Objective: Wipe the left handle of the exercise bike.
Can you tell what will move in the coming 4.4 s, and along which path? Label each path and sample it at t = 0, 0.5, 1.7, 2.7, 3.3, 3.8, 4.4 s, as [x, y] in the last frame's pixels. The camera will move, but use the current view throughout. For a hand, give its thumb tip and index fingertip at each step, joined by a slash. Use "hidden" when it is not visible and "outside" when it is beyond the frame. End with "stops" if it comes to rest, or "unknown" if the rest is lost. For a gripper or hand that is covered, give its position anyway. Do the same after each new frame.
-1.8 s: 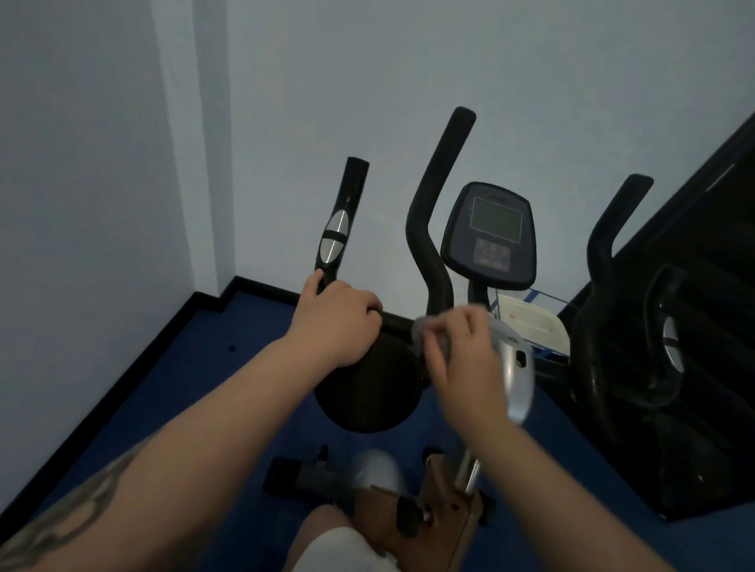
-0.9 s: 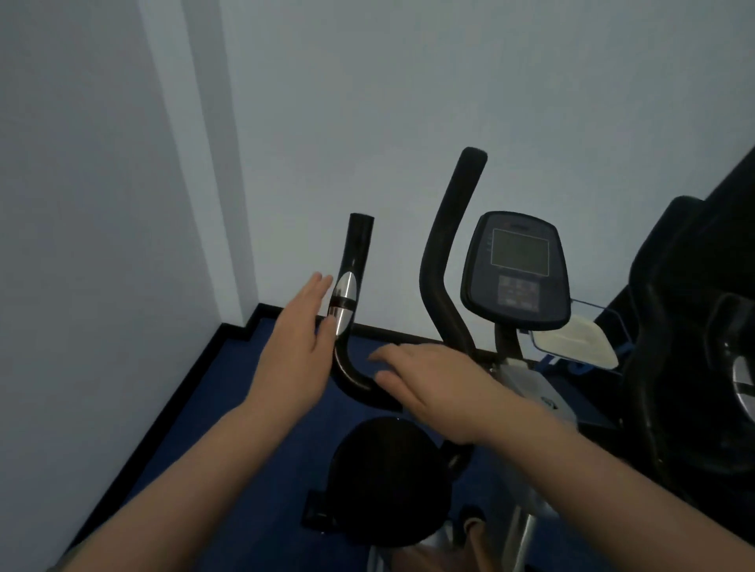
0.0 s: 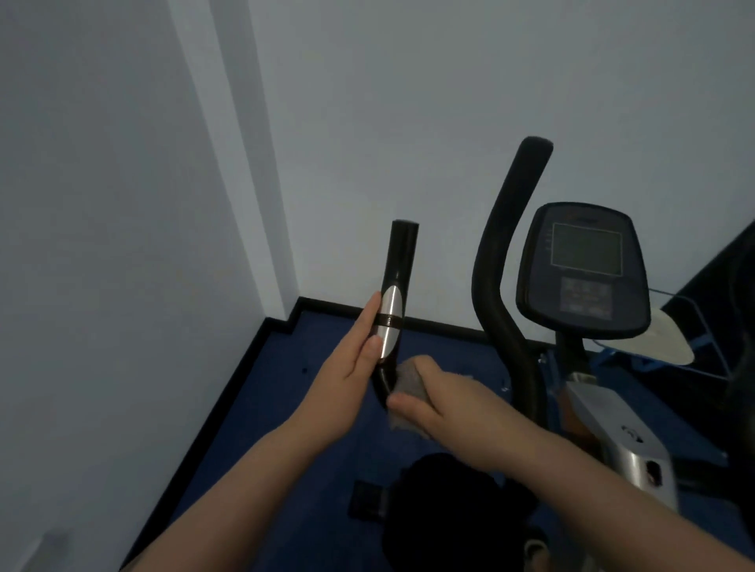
gray cleaning cloth: [409, 393] [405, 273] [366, 280] [370, 348] [364, 363] [359, 334] [378, 284]
left hand: [381, 337]/[381, 295] [359, 318]/[378, 291] [356, 339]/[384, 320] [429, 428]/[440, 385] [426, 435]/[438, 399] [431, 438]/[443, 410] [443, 447]/[457, 418]
right hand: [383, 395]/[393, 385] [383, 261]/[404, 258] [353, 299]/[357, 275] [357, 369]/[362, 359] [342, 388]/[355, 379] [340, 351]/[361, 338] [366, 298]/[363, 279]

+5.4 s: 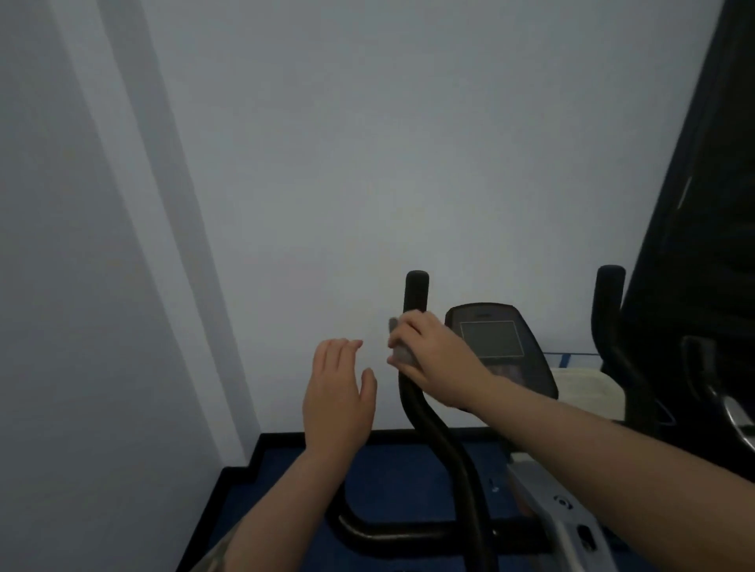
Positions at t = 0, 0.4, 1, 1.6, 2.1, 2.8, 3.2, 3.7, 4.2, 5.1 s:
gray cleaning cloth: [402, 346] [405, 339] [429, 300] [434, 370] [427, 425] [446, 444] [448, 477] [462, 530] [464, 487] [404, 541]
left hand: [365, 369]/[360, 344] [364, 368]/[361, 348] [365, 368]/[361, 351] [365, 366]/[361, 351] [357, 360]/[358, 353] [357, 373]/[359, 358] [401, 469]/[418, 468] [405, 480]/[413, 474] [404, 474]/[411, 478] [395, 490]/[398, 503]
right hand: [389, 357]/[394, 340] [391, 348]/[397, 334] [422, 265]/[420, 274] [421, 363]/[415, 333] [415, 435]/[397, 410] [421, 456]/[431, 456] [428, 472]/[433, 481] [430, 516]/[438, 529] [448, 466]/[450, 488] [400, 502]/[405, 527]

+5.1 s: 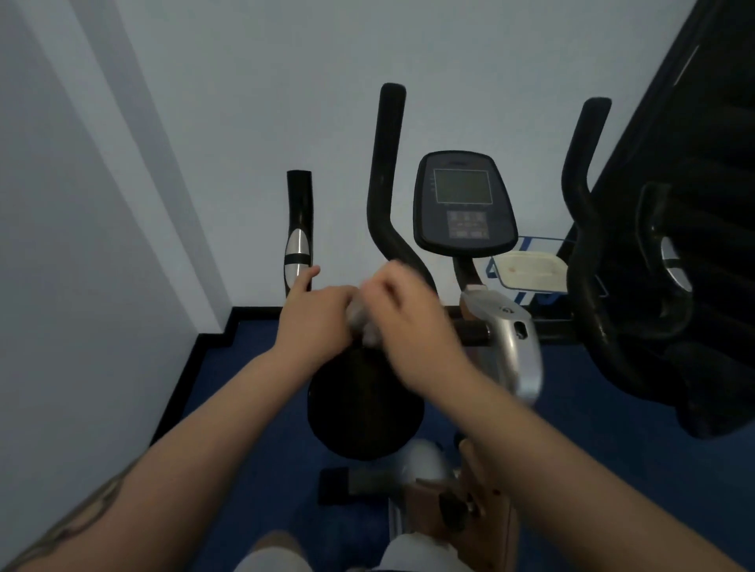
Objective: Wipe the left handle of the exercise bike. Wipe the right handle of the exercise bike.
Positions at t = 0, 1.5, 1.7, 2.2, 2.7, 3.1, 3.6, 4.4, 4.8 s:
gray cleaning cloth: [363, 318] outside outside outside outside outside outside [166, 561] [207, 528]
left hand: [358, 300]/[360, 311] outside outside outside outside outside/[18, 458] outside [69, 521]/[75, 504] [144, 461]/[157, 450]
right hand: [361, 288]/[365, 309] [20, 533]/[66, 451] [5, 484]/[44, 484] [7, 424]/[47, 433] outside outside outside [167, 526]/[189, 524] [208, 501]/[227, 504]

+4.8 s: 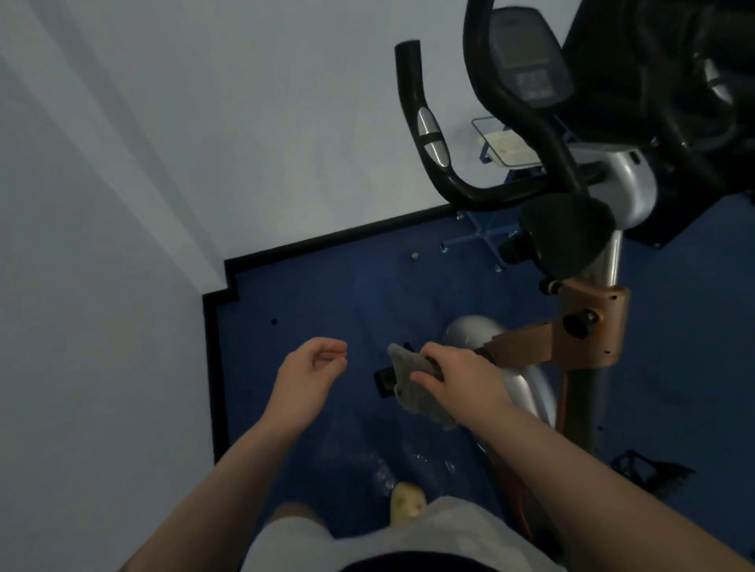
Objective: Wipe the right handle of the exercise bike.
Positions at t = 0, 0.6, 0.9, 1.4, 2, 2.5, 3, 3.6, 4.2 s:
gray cleaning cloth: [419, 387] [401, 496] outside outside outside outside outside outside outside
left hand: [342, 358]/[348, 347] [343, 414]/[353, 408] [417, 557]/[432, 555] outside outside outside outside outside outside
right hand: [410, 369]/[424, 367] [404, 475]/[418, 481] outside outside outside outside outside outside outside

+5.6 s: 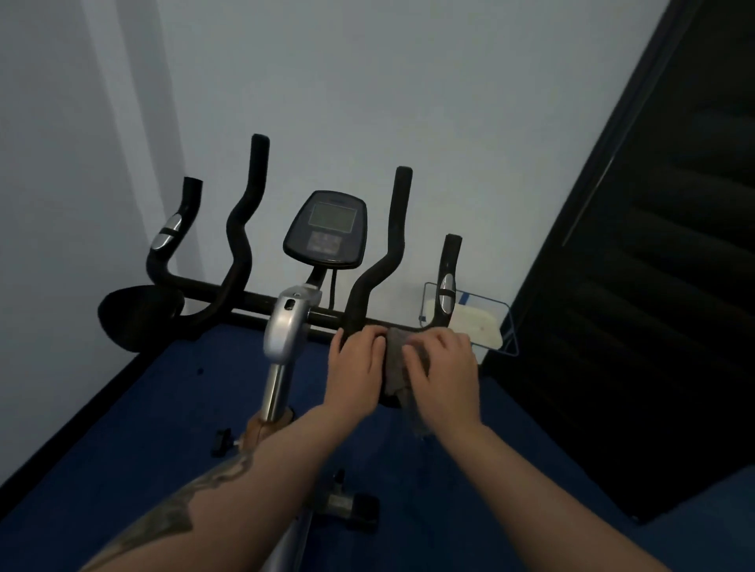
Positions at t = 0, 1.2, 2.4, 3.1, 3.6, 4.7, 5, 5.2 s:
gray cleaning cloth: [403, 372] [407, 366] [406, 377] [405, 371] [417, 388] [418, 382] [398, 375] [409, 375]
left hand: [378, 334]/[392, 337] [370, 338]/[381, 339] [370, 338]/[382, 339] [369, 339]/[380, 339] [368, 337]/[380, 339] [365, 340]/[376, 342] [355, 346]/[363, 355] [353, 353]/[362, 365]
right hand: [409, 345]/[406, 345] [414, 329]/[414, 338] [415, 341]/[415, 348] [408, 332]/[411, 343] [420, 340]/[421, 352] [407, 336]/[409, 349] [377, 333]/[376, 330] [390, 338]/[387, 332]

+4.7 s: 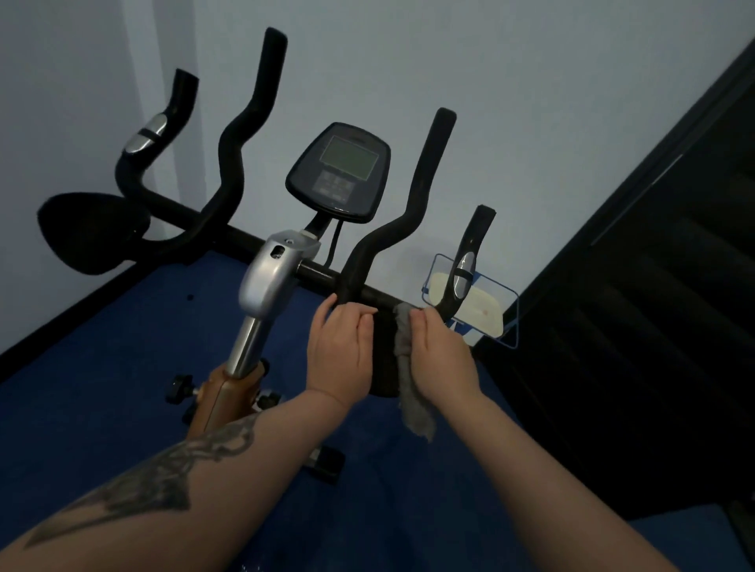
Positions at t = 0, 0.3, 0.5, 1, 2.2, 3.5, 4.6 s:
gray cleaning cloth: [409, 370] [388, 357] [400, 359] [378, 349] [373, 352] [385, 352] [391, 365]
left hand: [357, 312]/[370, 316] [344, 317]/[352, 329] [339, 325]/[348, 340] [361, 367]/[369, 376] [371, 369]/[349, 345] [364, 300]/[383, 313] [362, 302]/[380, 311]
right hand: [407, 317]/[407, 330] [373, 305]/[373, 300] [387, 313]/[385, 305] [341, 303]/[330, 307] [353, 316]/[357, 329] [407, 305]/[401, 316] [426, 326]/[427, 331]

